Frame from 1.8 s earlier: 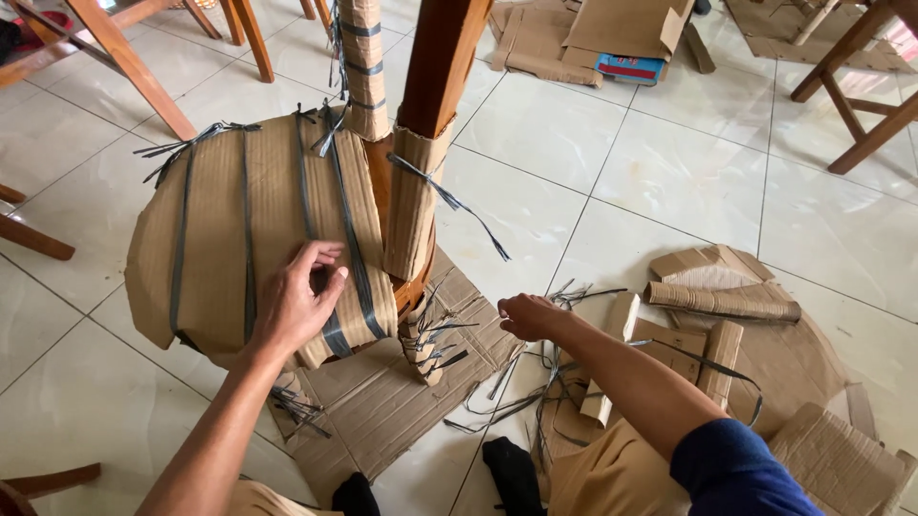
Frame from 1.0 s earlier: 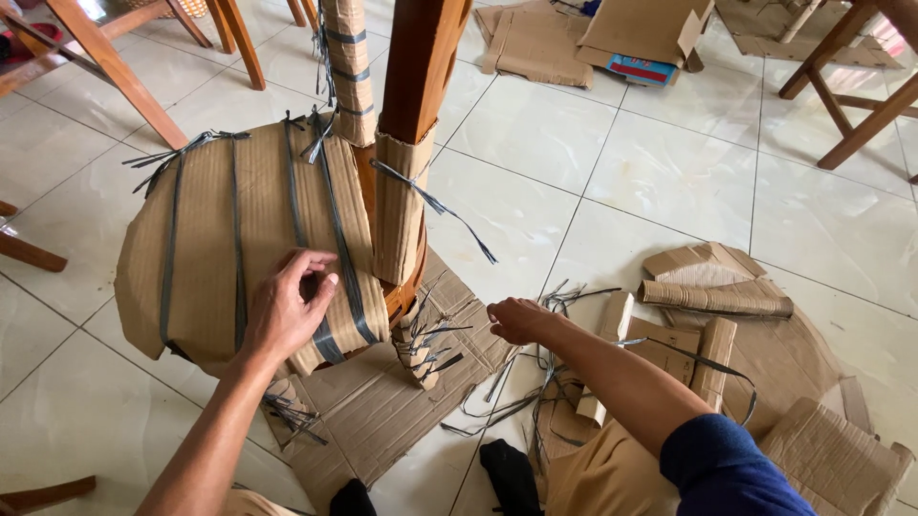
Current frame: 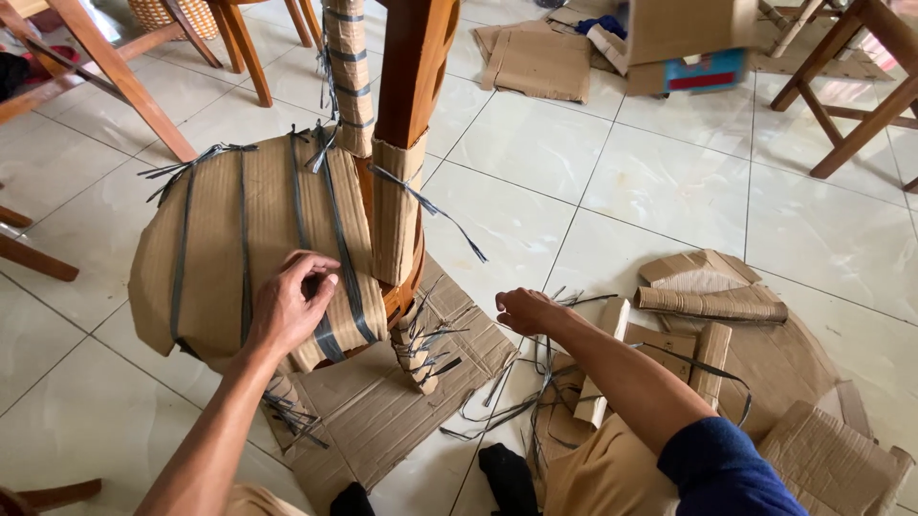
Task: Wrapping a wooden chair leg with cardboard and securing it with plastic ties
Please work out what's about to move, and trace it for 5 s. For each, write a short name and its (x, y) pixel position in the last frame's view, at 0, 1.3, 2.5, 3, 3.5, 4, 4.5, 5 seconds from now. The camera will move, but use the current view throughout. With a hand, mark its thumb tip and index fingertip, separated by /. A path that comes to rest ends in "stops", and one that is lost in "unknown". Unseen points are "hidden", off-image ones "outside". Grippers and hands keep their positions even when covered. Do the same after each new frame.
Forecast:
dark plastic tie strip: hidden hidden (350, 406) (494, 223) (459, 247) (448, 276) (447, 277) (441, 273)
left hand: (331, 279)/(336, 268) outside (303, 456)/(325, 419) (460, 229)/(476, 218) (427, 261)/(430, 250) (434, 291)/(436, 280) (424, 274)/(424, 266) (407, 266)/(406, 260)
right hand: (499, 319)/(501, 313) outside (371, 455)/(331, 414) (520, 213)/(507, 240) (496, 237)/(491, 266) (459, 271)/(460, 289) (471, 289)/(475, 305) (475, 289)/(480, 300)

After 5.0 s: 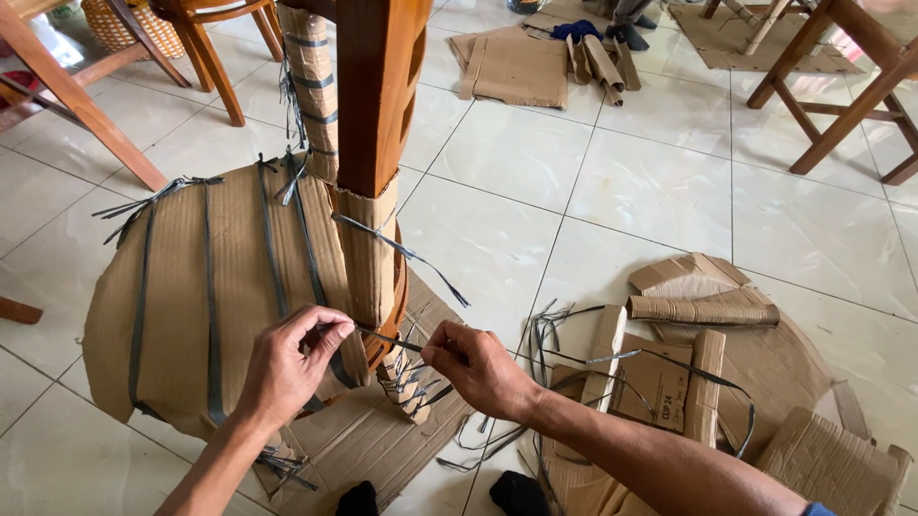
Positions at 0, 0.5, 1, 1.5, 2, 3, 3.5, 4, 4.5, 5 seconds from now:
dark plastic tie strip: (387, 338) (384, 335) (377, 327) (479, 236) (394, 258) (371, 275) (363, 298) (354, 306) (313, 328) (328, 283)
left hand: (349, 334)/(347, 327) (331, 322)/(332, 325) (315, 316)/(318, 319) (317, 288)/(318, 271) (343, 251)/(334, 196) (329, 260)/(323, 269) (339, 283)/(340, 273) (352, 300)/(365, 280) (336, 308)/(346, 298) (317, 306)/(296, 282)
right hand: (425, 355)/(432, 366) (430, 346)/(435, 357) (437, 335)/(438, 344) (485, 242)/(478, 244) (366, 218)/(369, 232) (400, 288)/(394, 289) (372, 335)/(362, 338) (356, 349)/(342, 344) (346, 335)/(332, 314) (361, 280)/(349, 271)

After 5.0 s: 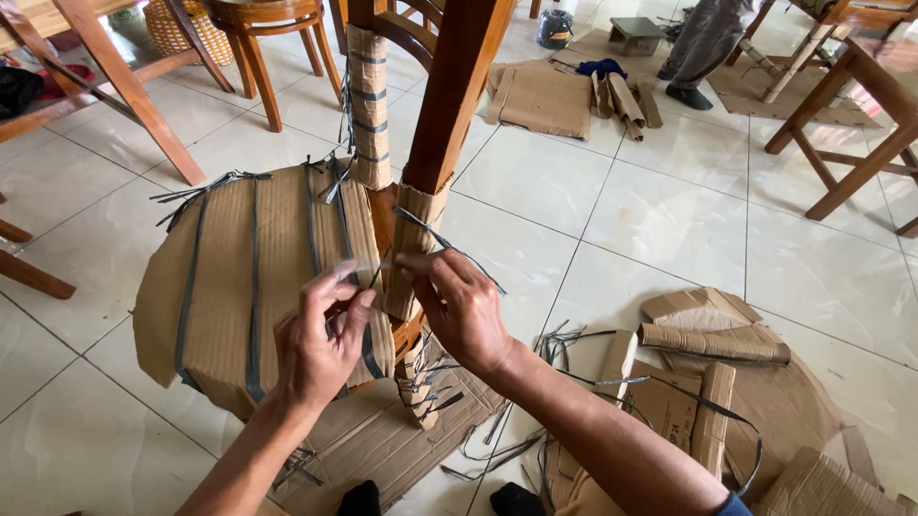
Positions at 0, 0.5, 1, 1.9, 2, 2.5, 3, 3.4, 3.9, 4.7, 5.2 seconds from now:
dark plastic tie strip: (380, 271) (399, 284) (402, 287) (405, 255) (406, 255) (408, 247) (421, 254) (424, 266) (418, 264) (416, 286) (402, 271)
left hand: (366, 292)/(351, 267) (420, 312)/(406, 287) (388, 277)/(394, 266) (397, 244)/(407, 247) (386, 241)/(397, 245) (348, 225)/(360, 227) (408, 266)/(410, 238) (418, 265)/(427, 260) (407, 266)/(413, 252) (420, 294)/(413, 275) (385, 255)/(387, 236)
right hand: (411, 271)/(401, 261) (404, 284)/(392, 272) (417, 279)/(408, 278) (420, 266)/(412, 266) (421, 268)/(414, 268) (471, 261)/(463, 264) (450, 268)/(441, 271) (435, 262)/(428, 250) (430, 258)/(417, 256) (417, 262)/(410, 250) (416, 263)/(409, 260)

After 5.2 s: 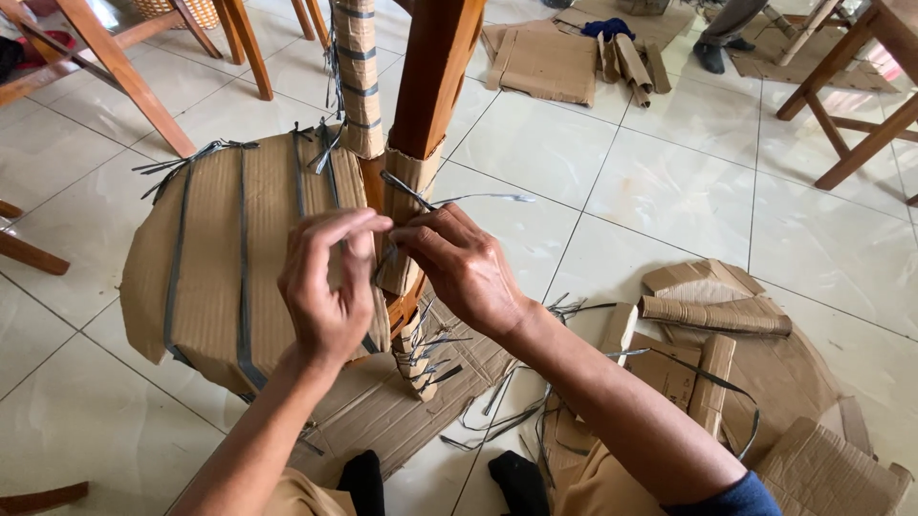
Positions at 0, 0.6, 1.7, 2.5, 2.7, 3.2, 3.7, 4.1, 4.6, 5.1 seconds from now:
dark plastic tie strip: (387, 251) (400, 242) (396, 229) (438, 240) (400, 249) (401, 231) (403, 211) (392, 226) (403, 220) (413, 238)
left hand: (369, 233)/(370, 214) (395, 235)/(389, 225) (398, 220)/(396, 216) (404, 219)/(391, 215) (394, 226)/(389, 225) (369, 215)/(373, 216) (346, 192)/(351, 189) (391, 259)/(403, 254) (390, 218)/(406, 208) (401, 229)/(400, 226)
right hand: (402, 242)/(395, 239) (412, 235)/(404, 232) (418, 219)/(420, 223) (428, 215)/(437, 206) (429, 214)/(437, 219) (433, 213)/(427, 211) (441, 210)/(431, 212) (419, 219)/(418, 216) (409, 231)/(409, 231) (415, 229)/(408, 230)

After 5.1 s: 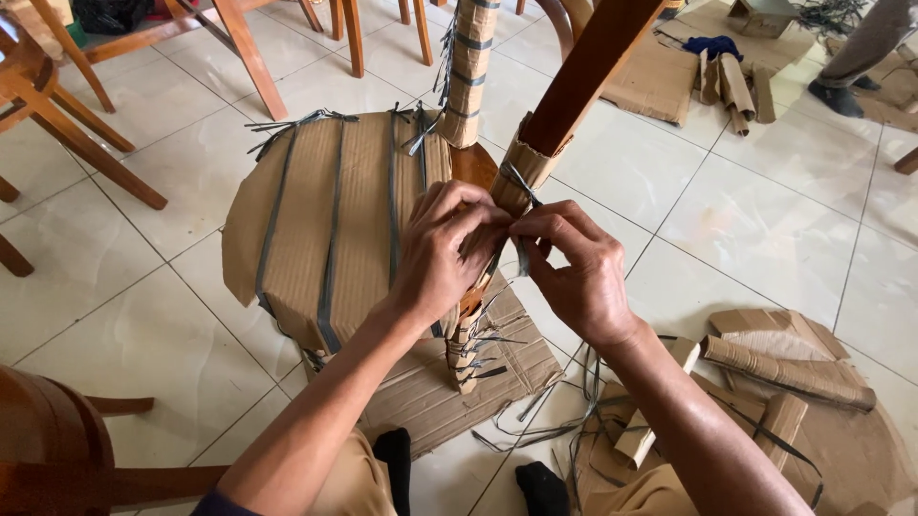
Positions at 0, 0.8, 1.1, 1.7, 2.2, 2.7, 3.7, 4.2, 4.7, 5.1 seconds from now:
dark plastic tie strip: (515, 238) (511, 236) (507, 225) (505, 216) (522, 230) (518, 247) (502, 246) (505, 245) (515, 238) (520, 222)
left hand: (501, 227)/(503, 224) (501, 227)/(504, 221) (495, 220)/(496, 215) (455, 176)/(463, 186) (521, 233)/(526, 226) (514, 239)/(527, 234) (507, 253)/(503, 258) (487, 229)/(494, 228) (505, 220)/(503, 217) (516, 213)/(502, 224)
right hand: (521, 231)/(515, 230) (525, 228)/(523, 220) (528, 227)/(517, 216) (572, 213)/(552, 227) (537, 228)/(526, 237) (526, 232)/(518, 221) (506, 239)/(494, 225) (515, 241)/(504, 236) (525, 234)/(518, 220) (527, 226)/(526, 227)

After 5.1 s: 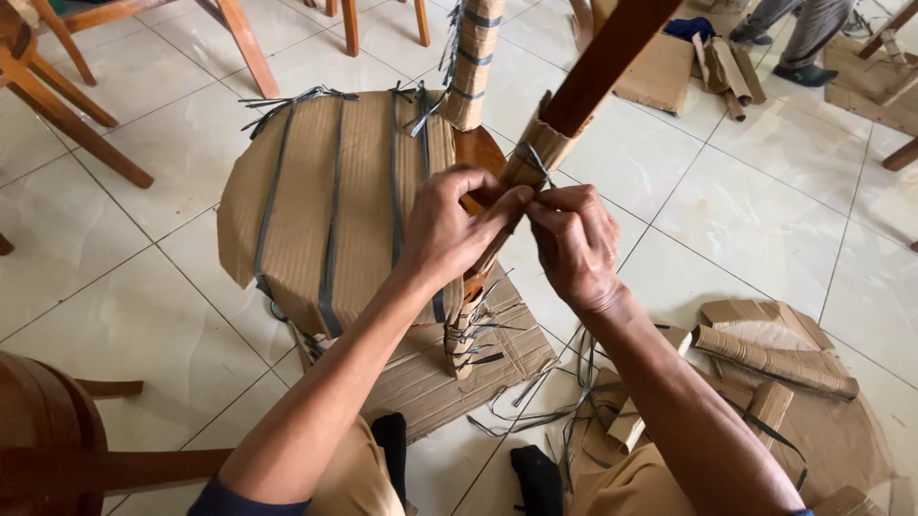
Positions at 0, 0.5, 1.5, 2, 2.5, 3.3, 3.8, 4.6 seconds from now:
dark plastic tie strip: (525, 202) (514, 204) (535, 253) stops
dark plastic tie strip: hidden hidden hidden hidden hidden outside outside (564, 231)
left hand: (521, 193)/(506, 204) (513, 197)/(512, 201) (438, 218)/(431, 210) (359, 472)/(353, 443) outside outside outside (434, 361)/(438, 333)
right hand: (532, 207)/(531, 207) (527, 201)/(529, 208) (580, 321)/(584, 315) (573, 293)/(572, 284) (407, 465)/(391, 431) outside outside (622, 245)/(609, 241)

